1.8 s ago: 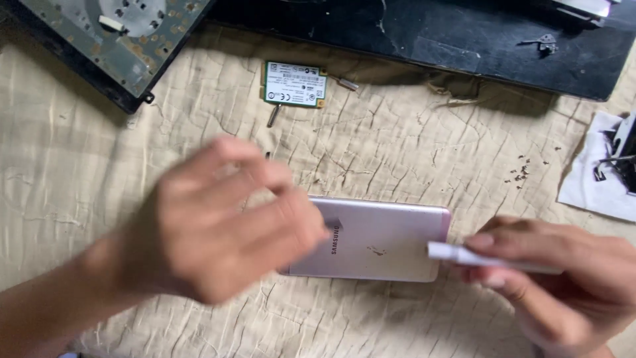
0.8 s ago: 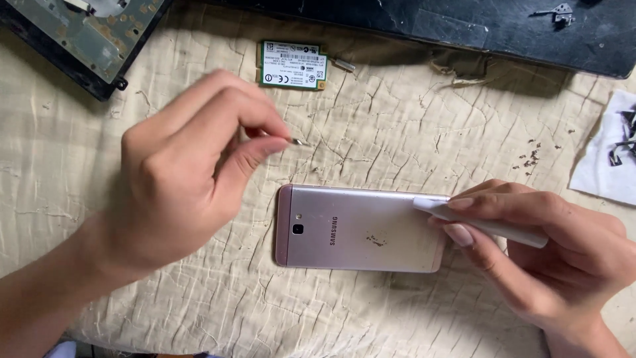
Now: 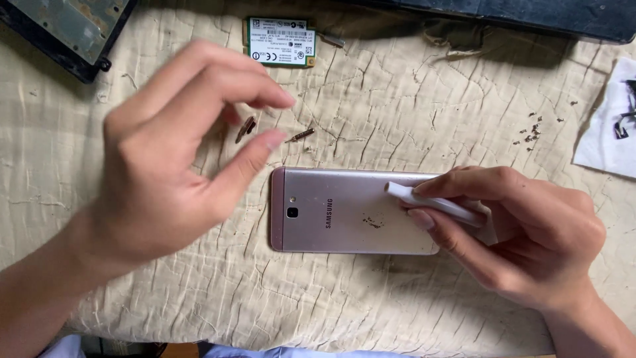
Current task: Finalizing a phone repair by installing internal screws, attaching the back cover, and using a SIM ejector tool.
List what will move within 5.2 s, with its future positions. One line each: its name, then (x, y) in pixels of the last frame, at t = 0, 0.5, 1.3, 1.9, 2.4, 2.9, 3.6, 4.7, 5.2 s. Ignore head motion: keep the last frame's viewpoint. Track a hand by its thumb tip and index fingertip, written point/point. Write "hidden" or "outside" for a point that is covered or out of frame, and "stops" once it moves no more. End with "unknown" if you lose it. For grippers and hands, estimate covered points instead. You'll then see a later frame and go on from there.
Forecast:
pink Samsung phone: (356, 212) (356, 212) (356, 212) (356, 212) (356, 212) (385, 218) (431, 238) stops
white screwdriver handle: (435, 204) (476, 182) (500, 168) (487, 194) (481, 224) (589, 194) (611, 283) hidden hidden
flat-tipped metal screwdriver bit: (332, 41) (332, 41) (358, 44) (442, 176) (421, 210) (483, 206) (492, 250) hidden hidden
left hand: (285, 125)/(276, 105) (284, 101)/(274, 78) (340, 33)/(323, 51) (426, 170)/(390, 186) (433, 200)/(403, 194) (390, 243)/(387, 192) (423, 222)/(442, 206) (416, 209)/(440, 198) (414, 211)/(439, 204)
right hand: (421, 211)/(438, 189) (445, 172)/(460, 170) (487, 170)/(505, 154) (511, 201)/(491, 185) (456, 236)/(477, 211) outside/(573, 183) outside/(563, 257) unknown

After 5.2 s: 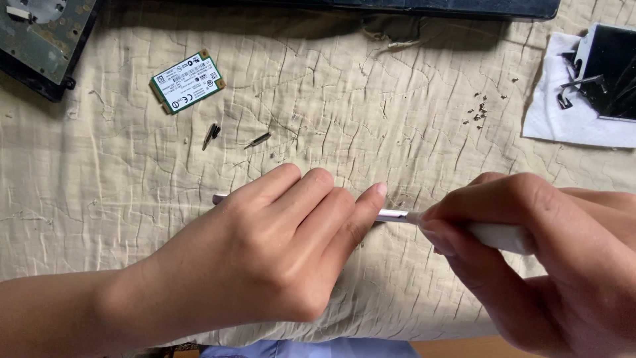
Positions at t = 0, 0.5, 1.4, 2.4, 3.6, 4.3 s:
pink Samsung phone: (383, 216) (387, 220) (390, 220) (321, 202) (268, 201) (268, 201)
white screwdriver handle: hidden (490, 205) (453, 155) (412, 159) (374, 176) (348, 239)
flat-tipped metal screwdriver bit: hidden (410, 216) (409, 209) (348, 162) (258, 71) (244, 60)
left hand: (355, 193)/(378, 185) (364, 194)/(373, 190) (363, 187)/(377, 192) (339, 164)/(323, 175) (247, 91)/(239, 85) (217, 211)/(227, 115)

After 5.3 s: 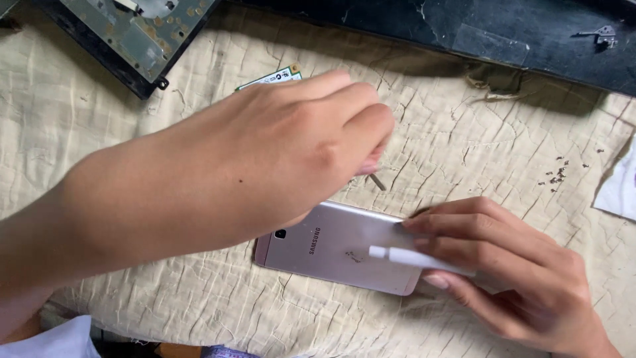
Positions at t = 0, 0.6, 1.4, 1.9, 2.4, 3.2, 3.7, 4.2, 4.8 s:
pink Samsung phone: (338, 247) (338, 247) (338, 247) (338, 247) (371, 251) (392, 242) (392, 242) (437, 243) (397, 264)
white screwdriver handle: (419, 261) (491, 206) (458, 207) (459, 206) (466, 204) (551, 329) (547, 323) (598, 328) (486, 248)
thin metal screwdriver bit: (377, 181) (428, 170) (402, 200) (402, 199) (398, 196) (466, 293) (468, 291) (473, 260) (401, 225)
left hand: (350, 153)/(334, 176) (405, 165)/(393, 174) (348, 163)/(363, 195) (399, 182)/(387, 182) (341, 248)/(342, 213) (439, 241)/(425, 244) (431, 239)/(412, 244) (430, 223)/(441, 219) (413, 256)/(399, 226)
right hand: (430, 275)/(420, 245) (509, 224)/(492, 197) (456, 216)/(456, 189) (459, 217)/(458, 186) (469, 219)/(470, 189) (554, 317)/(513, 315) (595, 338)/(568, 352) (561, 321)/(527, 305) (486, 267)/(475, 234)

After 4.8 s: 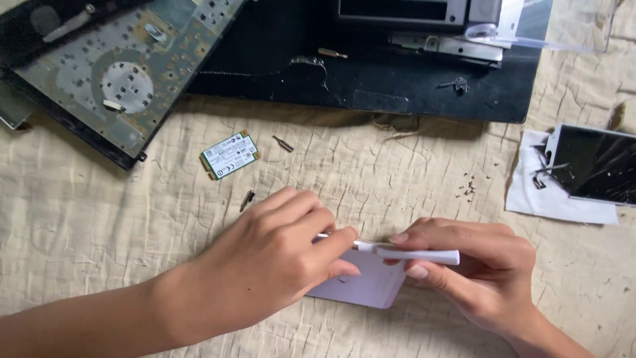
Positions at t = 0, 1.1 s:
white screwdriver handle: (407, 254) (433, 248)
thin metal screwdriver bit: (350, 245) (284, 181)
left hand: (356, 268)/(341, 245) (267, 188)/(246, 200)
right hand: (407, 268)/(399, 244) (428, 255)/(419, 245)

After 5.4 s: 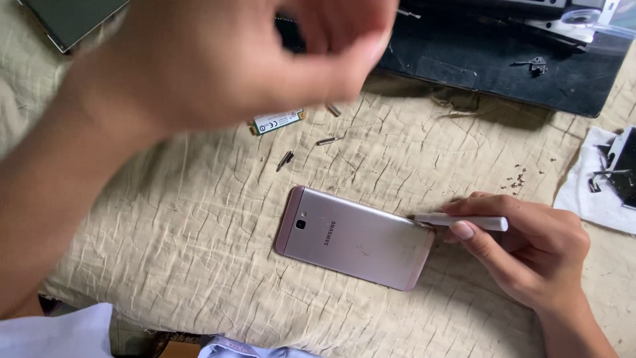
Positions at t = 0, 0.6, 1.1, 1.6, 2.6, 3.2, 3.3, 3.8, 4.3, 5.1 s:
pink Samsung phone: (355, 238) (355, 238) (355, 238) (355, 238) (355, 238) (355, 238) (355, 238) (344, 234) (359, 249) (366, 246)
white screwdriver handle: (461, 221) (443, 237) (408, 230) (432, 224) (403, 249) (403, 244) (407, 247) (485, 239) (483, 286) hidden
shiny metal screwdriver bit: hidden hidden hidden hidden (338, 210) (344, 221) (347, 222) (427, 236) (424, 270) hidden
right hand: (455, 221)/(455, 215) (435, 242)/(438, 227) (405, 238)/(407, 219) (429, 239)/(421, 212) (403, 263)/(403, 229) (402, 259)/(403, 225) (406, 263)/(402, 226) (517, 244)/(508, 233) (496, 291)/(488, 304) unknown

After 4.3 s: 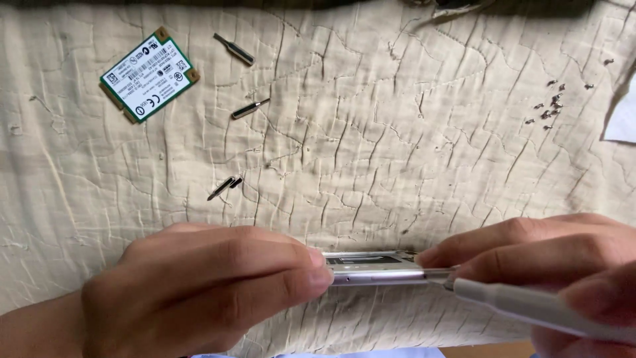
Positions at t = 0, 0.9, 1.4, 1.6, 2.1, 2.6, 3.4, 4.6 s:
pink Samsung phone: (348, 268) (352, 277) (352, 264) (352, 262) (347, 266) (345, 257) (348, 256) (347, 243)
white screwdriver handle: (542, 308) hidden hidden hidden (556, 275) (547, 236) (537, 195) (467, 217)
shiny metal screwdriver bit: (445, 283) hidden hidden hidden (427, 272) (424, 257) (432, 243) hidden
left hand: (291, 277)/(314, 278) (319, 311)/(331, 286) (314, 291)/(337, 280) (311, 273)/(336, 279) (308, 256)/(328, 274) (317, 261)/(324, 259) (313, 249)/(330, 254) (312, 246)/(328, 233)

